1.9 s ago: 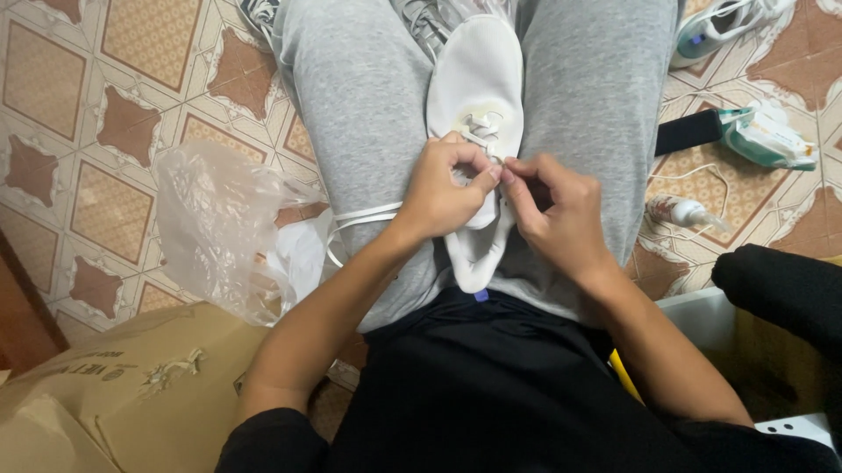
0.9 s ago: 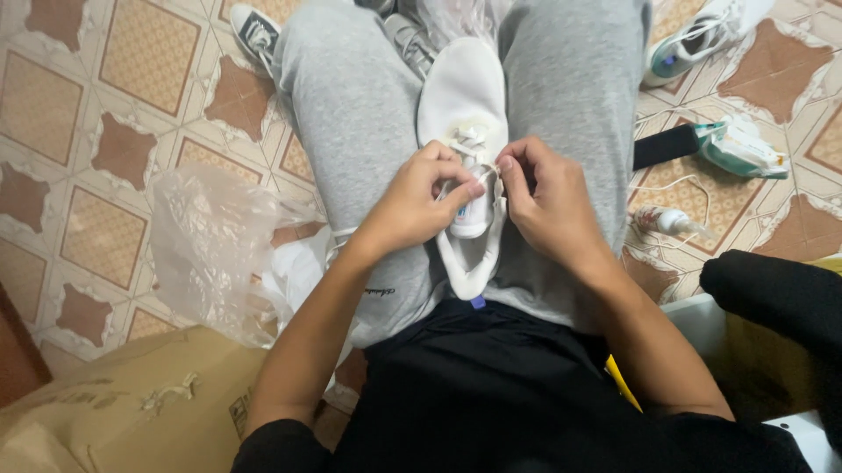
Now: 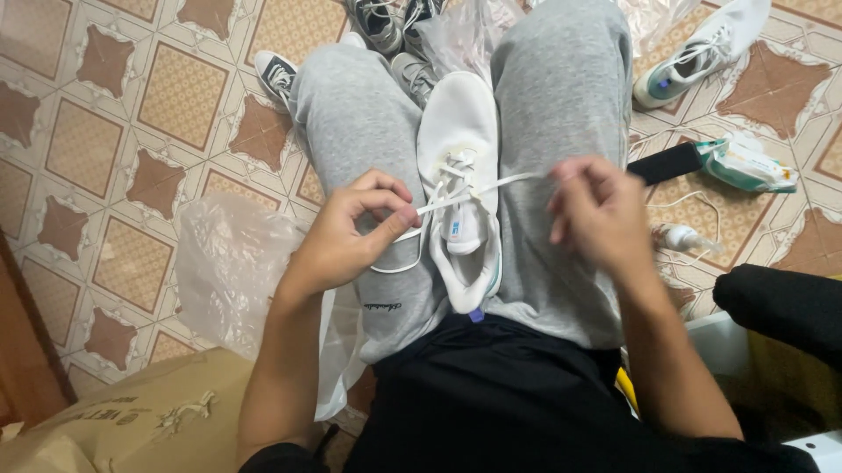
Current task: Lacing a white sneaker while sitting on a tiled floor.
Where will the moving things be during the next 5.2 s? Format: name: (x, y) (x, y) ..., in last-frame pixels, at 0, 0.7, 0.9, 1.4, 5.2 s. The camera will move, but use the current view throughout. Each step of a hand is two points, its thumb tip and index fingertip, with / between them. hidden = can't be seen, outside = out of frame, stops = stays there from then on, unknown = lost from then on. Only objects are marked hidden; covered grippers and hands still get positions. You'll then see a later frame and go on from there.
left hand: (416, 215)/(417, 224) (421, 227)/(422, 241) (414, 227)/(414, 240) (358, 217)/(364, 233) (473, 238)/(481, 252)
right hand: (566, 169)/(550, 173) (472, 190)/(472, 185) (489, 179)/(493, 179) (606, 153)/(603, 165) unknown

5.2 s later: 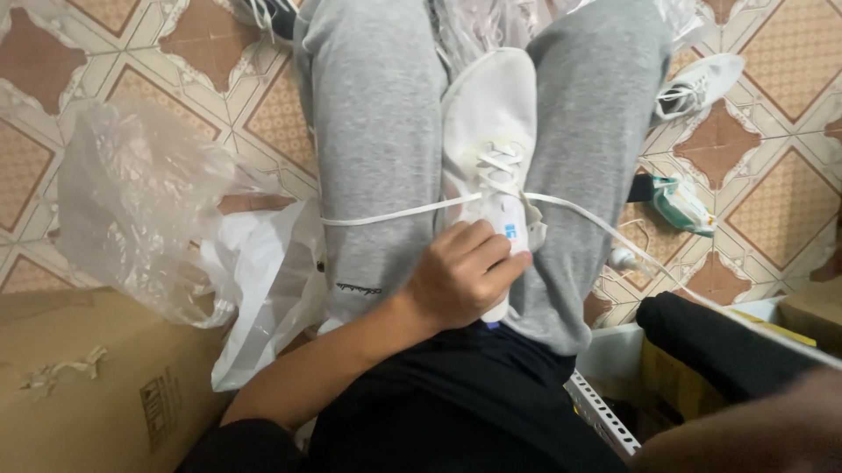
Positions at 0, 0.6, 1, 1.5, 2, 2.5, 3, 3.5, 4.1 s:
left hand: (513, 246)/(515, 262) (462, 233)/(489, 229) (467, 228)/(485, 227) (478, 218)/(477, 228) (477, 216)/(471, 230) (480, 219)/(472, 230) (482, 218)/(473, 231) (480, 216)/(474, 230) (486, 217)/(479, 223)

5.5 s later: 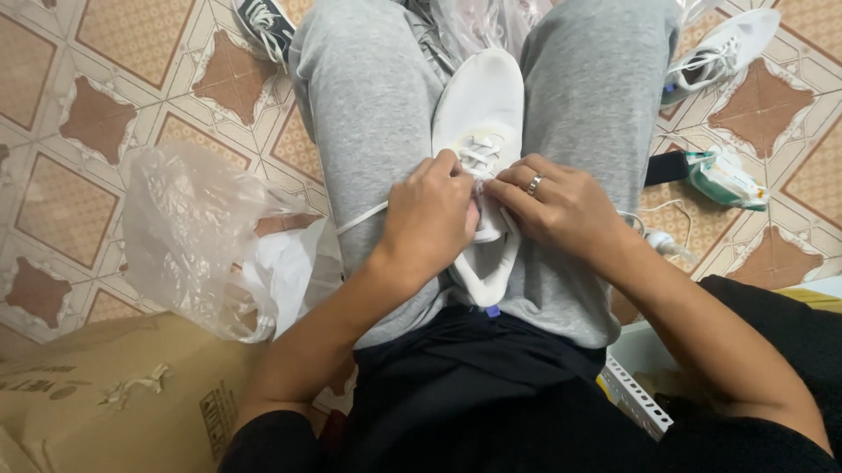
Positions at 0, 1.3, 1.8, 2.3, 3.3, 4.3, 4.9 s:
left hand: (466, 203)/(465, 194) (478, 188)/(472, 186) (454, 178)/(447, 181) (410, 191)/(401, 196) (397, 178)/(392, 183) (388, 183)/(390, 192) (368, 183)/(372, 196)
right hand: (498, 186)/(493, 185) (501, 211)/(497, 217) (509, 207)/(498, 182) (505, 209)/(498, 195) (551, 166)/(554, 160) (577, 152)/(556, 155) (655, 154)/(663, 157)

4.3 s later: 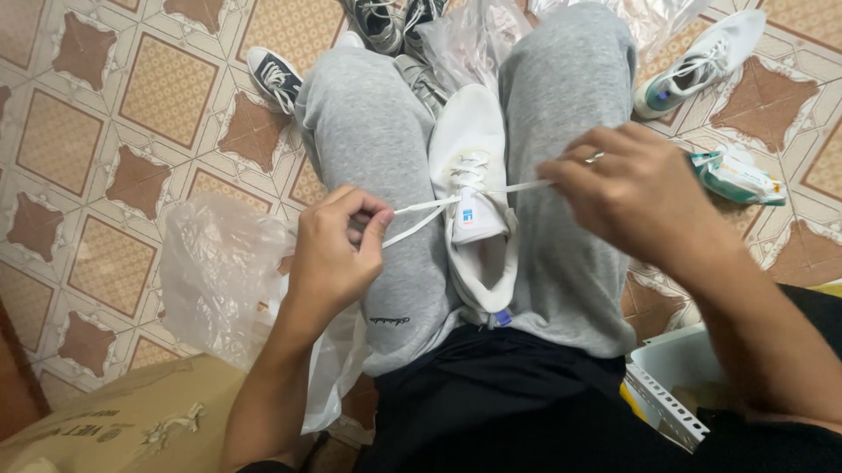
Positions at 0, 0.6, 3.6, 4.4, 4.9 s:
white shoelace: (466, 194) (474, 193) (468, 224) hidden hidden
left hand: (386, 215)/(389, 223) (370, 216)/(374, 228) outside/(37, 358) (458, 213)/(460, 216) (462, 222)/(462, 217)
right hand: (558, 170)/(539, 175) (632, 164)/(641, 166) (540, 216)/(548, 237) unknown

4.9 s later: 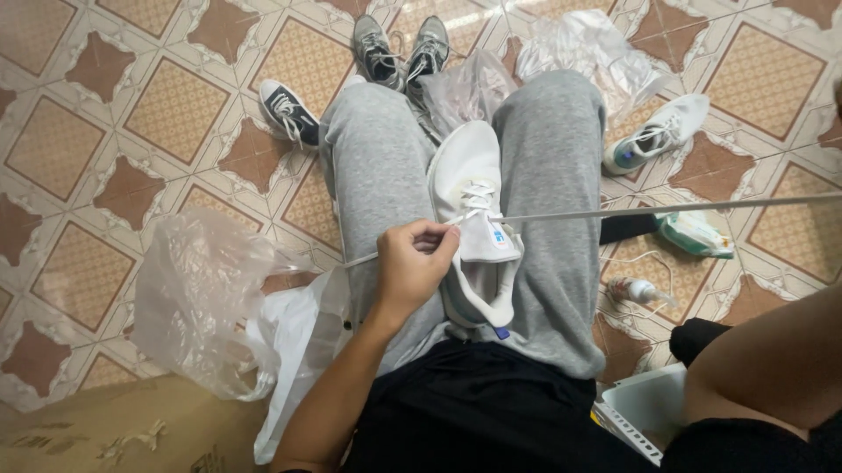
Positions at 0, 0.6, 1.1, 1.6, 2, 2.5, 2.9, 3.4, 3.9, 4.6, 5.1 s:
white shoelace: hidden (498, 219) (473, 209) (470, 216) (471, 217) (470, 215) (469, 215) (467, 213) (461, 217) (448, 218) (411, 230)
left hand: (453, 233)/(453, 229) (456, 230)/(456, 229) (453, 229)/(452, 224) (457, 230)/(455, 222) (457, 231)/(455, 221) (456, 232)/(455, 221) (455, 231)/(455, 221) (456, 230)/(457, 217) (451, 225)/(457, 220) (387, 211)/(390, 216) (154, 270)/(172, 272)

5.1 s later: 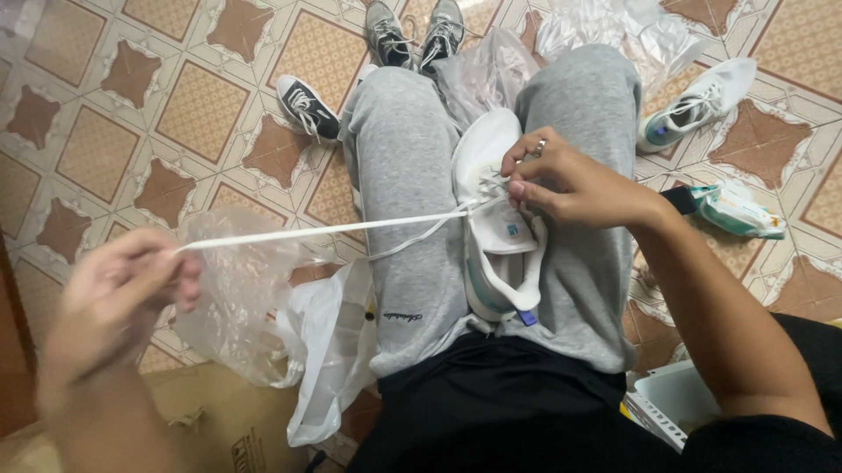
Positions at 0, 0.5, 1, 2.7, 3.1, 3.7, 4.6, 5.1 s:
white shoelace: (421, 219) (400, 235) (402, 239) (406, 228) hidden hidden (490, 205) (488, 206)
left hand: (173, 267)/(190, 269) outside/(16, 378) (88, 383)/(103, 385) outside unknown
right hand: (508, 195)/(512, 211) (481, 205)/(494, 222) (498, 189)/(496, 190) (517, 234)/(513, 229) (521, 239)/(512, 237) (520, 243)/(511, 240) (526, 241)/(514, 240) (532, 242)/(518, 242)

